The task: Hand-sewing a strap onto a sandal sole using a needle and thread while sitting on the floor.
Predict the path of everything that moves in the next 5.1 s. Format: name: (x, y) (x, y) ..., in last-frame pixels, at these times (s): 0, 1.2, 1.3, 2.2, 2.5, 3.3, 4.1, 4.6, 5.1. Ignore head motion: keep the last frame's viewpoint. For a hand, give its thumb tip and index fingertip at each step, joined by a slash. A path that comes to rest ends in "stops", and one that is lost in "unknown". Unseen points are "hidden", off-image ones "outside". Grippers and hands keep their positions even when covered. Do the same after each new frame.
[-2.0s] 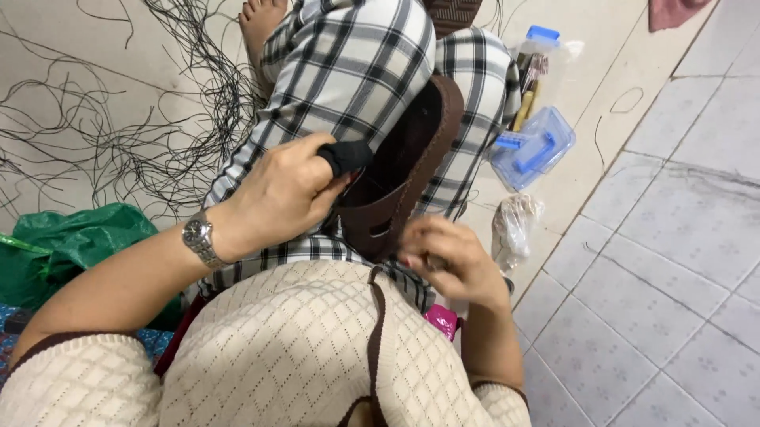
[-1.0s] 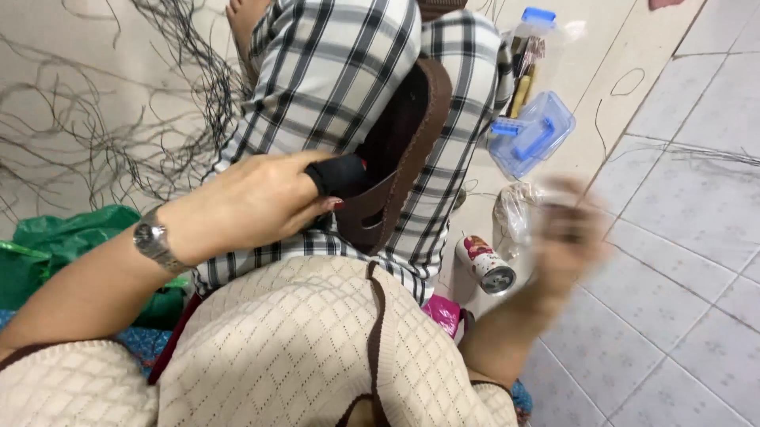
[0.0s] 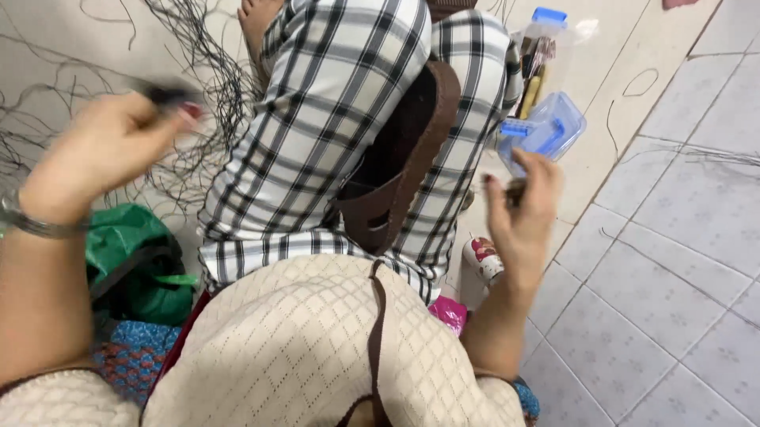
brown slide sandal: (401, 159) (394, 157) (392, 156) (388, 160) (385, 157) (393, 160) stops
wooden-handled sewing awl: (513, 192) (433, 203) (434, 200) (404, 196) (405, 190) (466, 251) (595, 225) (475, 226) (466, 207)
black stitching thread: hidden hidden hidden hidden hidden (409, 212) (506, 181) (448, 183) (394, 186)
left hand: (179, 140)/(146, 145) (374, 216)/(371, 227) (373, 215)/(371, 225) (328, 210)/(329, 212) (328, 207)/(316, 193) (331, 178)/(343, 168) (250, 117)/(240, 122) (328, 199)/(318, 189) (351, 234)/(370, 225)
right hand: (486, 185)/(491, 163) (432, 211)/(402, 193) (430, 208)/(402, 191) (411, 203)/(402, 189) (413, 198)/(412, 193) (436, 249)/(444, 211) (599, 199)/(620, 193) (457, 229)/(474, 188) (439, 192)/(436, 201)

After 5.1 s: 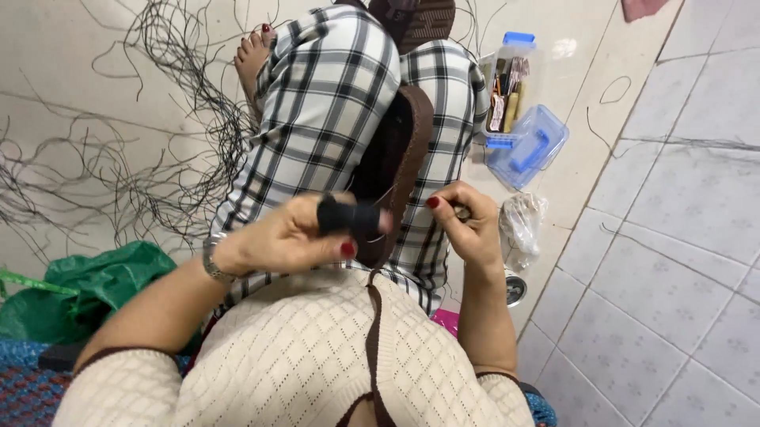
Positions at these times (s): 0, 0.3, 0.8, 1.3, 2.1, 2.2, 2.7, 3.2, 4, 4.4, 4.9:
wooden-handled sewing awl: (461, 212) (465, 201) (446, 205) (426, 210) (410, 211) (407, 209) (389, 203) (391, 200) (439, 241) (444, 246) (715, 289)
black stitching thread: (389, 196) (412, 201) hidden hidden hidden hidden hidden (371, 209) (375, 195) (371, 196) (538, 232)
left hand: (351, 241)/(368, 232) (333, 240)/(294, 247) (155, 127)/(147, 111) (363, 228)/(336, 218) (386, 212)/(376, 208) (380, 217)/(368, 210) (339, 231)/(356, 232) (319, 215)/(344, 204) (317, 183)/(329, 172) (333, 195)/(334, 194) (150, 100)/(147, 96)
right hand: (434, 200)/(432, 209) (432, 185)/(430, 196) (455, 213)/(441, 178) (423, 220)/(395, 199) (417, 212)/(405, 185) (413, 213)/(404, 192) (405, 216)/(380, 193) (404, 212)/(385, 192) (411, 234)/(414, 212) (429, 242)/(428, 238) outside

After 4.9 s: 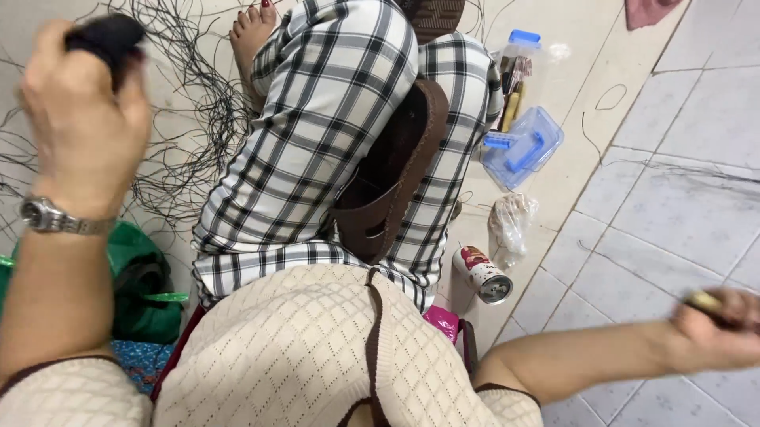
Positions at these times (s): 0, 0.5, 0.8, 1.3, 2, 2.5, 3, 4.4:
wooden-handled sewing awl: (705, 304) (439, 233) (439, 234) (438, 212) (435, 217) (426, 212) (400, 198) (460, 261)
black stitching thread: (546, 241) hidden hidden hidden (320, 174) (320, 174) hidden (374, 189)
left hand: (140, 70)/(137, 65) (311, 228)/(279, 244) (358, 120)/(377, 139) (363, 208)/(346, 183) (378, 226)/(373, 233) (368, 223)/(355, 227) (350, 218)/(330, 209) (342, 192)/(348, 180)
right hand: outside/(758, 312) (414, 225)/(415, 204) (405, 211)/(405, 215) (433, 218)/(414, 192) (429, 224)/(404, 201) (431, 223)/(402, 198) (405, 206)/(399, 191) (441, 254)/(427, 248)

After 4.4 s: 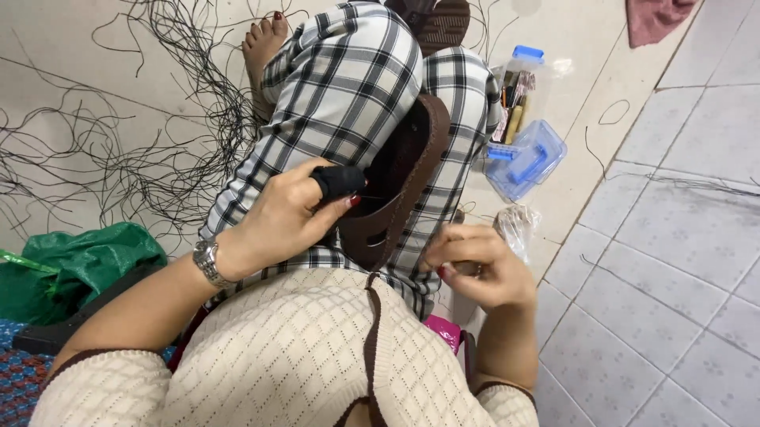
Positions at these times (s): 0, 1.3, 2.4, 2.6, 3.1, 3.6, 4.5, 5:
wooden-handled sewing awl: (463, 268) (457, 218) (437, 216) (436, 221) (391, 199) (401, 208) (428, 245) (415, 222)
left hand: (347, 201)/(352, 190) (359, 268)/(393, 241) (363, 235)/(340, 223) (376, 234)/(345, 227) (366, 226)/(342, 220) (357, 209)/(355, 198) (339, 192)/(350, 180) (346, 197)/(349, 189)
right hand: (444, 262)/(430, 255) (430, 213)/(430, 215) (433, 227)/(405, 201) (434, 230)/(405, 201) (405, 221)/(394, 196) (409, 220)/(404, 204) (385, 240)/(397, 223) (434, 202)/(426, 191)

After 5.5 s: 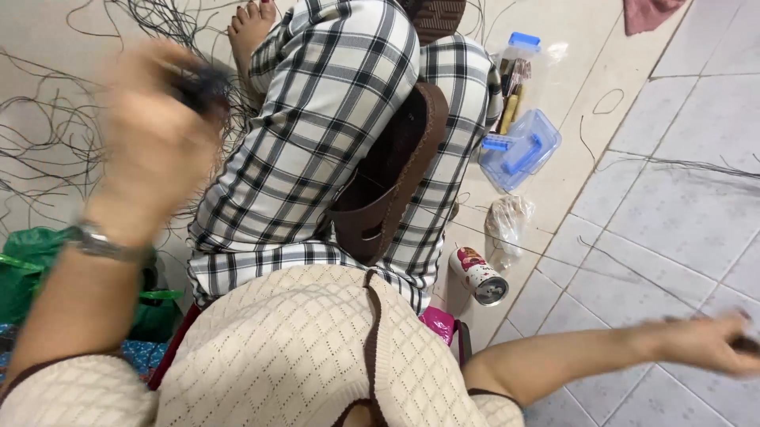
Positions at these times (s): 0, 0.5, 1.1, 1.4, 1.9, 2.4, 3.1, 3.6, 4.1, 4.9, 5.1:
wooden-handled sewing awl: (743, 344) (434, 228) (435, 221) (438, 217) (424, 212) (409, 206) (471, 264) (460, 254) (730, 305) (467, 208) (465, 208)
black stitching thread: (534, 253) hidden hidden hidden hidden hidden hidden (386, 193) (544, 233) (437, 202) (415, 196)
left hand: (214, 106)/(215, 86) (330, 230)/(312, 243) (330, 151)/(312, 118) (373, 235)/(343, 214) (380, 220)/(352, 215) (365, 228)/(337, 224) (355, 198)/(355, 193) (347, 196)/(351, 180) (131, 75)/(114, 77) (344, 263)/(373, 252) (368, 201)/(326, 185)
right hand: (732, 309)/(751, 315) (403, 209)/(404, 211) (427, 226)/(407, 199) (431, 223)/(406, 197) (422, 215)/(400, 197) (410, 207)/(411, 197) (466, 273)/(459, 226) (447, 251)/(424, 239) (725, 268)/(734, 276) (435, 204)/(436, 208) (437, 192)/(436, 199)

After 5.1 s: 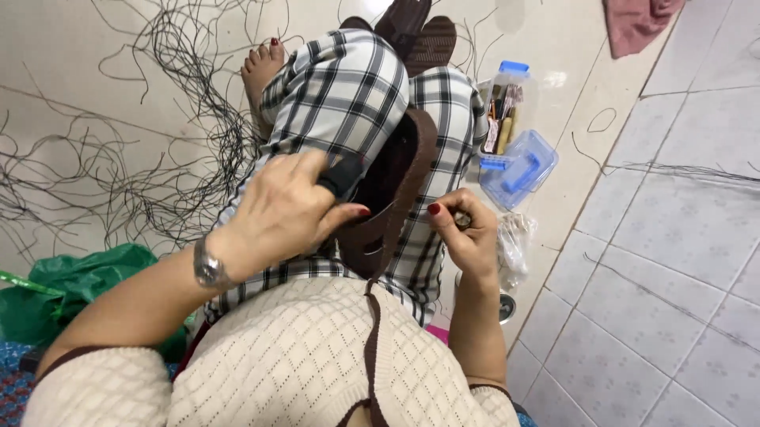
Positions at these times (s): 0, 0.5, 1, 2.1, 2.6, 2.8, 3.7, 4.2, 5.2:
wooden-handled sewing awl: (461, 219) (448, 218) (433, 216) (395, 210) (454, 265) (427, 249) (407, 233) (712, 324) (437, 227)
black stitching thread: (412, 209) (367, 197) (364, 192) (368, 196) (370, 194) (372, 193) (374, 200) (532, 254) hidden
left hand: (366, 213)/(326, 199) (237, 153)/(209, 180) (225, 95)/(207, 84) (351, 209)/(352, 210) (335, 189)/(348, 178) (340, 194)/(350, 182) (346, 198)/(343, 198) (230, 136)/(237, 94) (260, 94)/(253, 100)
right hand: (433, 204)/(432, 212) (448, 215)/(436, 186) (427, 224)/(404, 193) (405, 222)/(399, 208) (445, 265)/(433, 242) (397, 241)/(397, 234) (424, 218)/(417, 206) (686, 304)/(733, 305) (427, 228)/(416, 197)

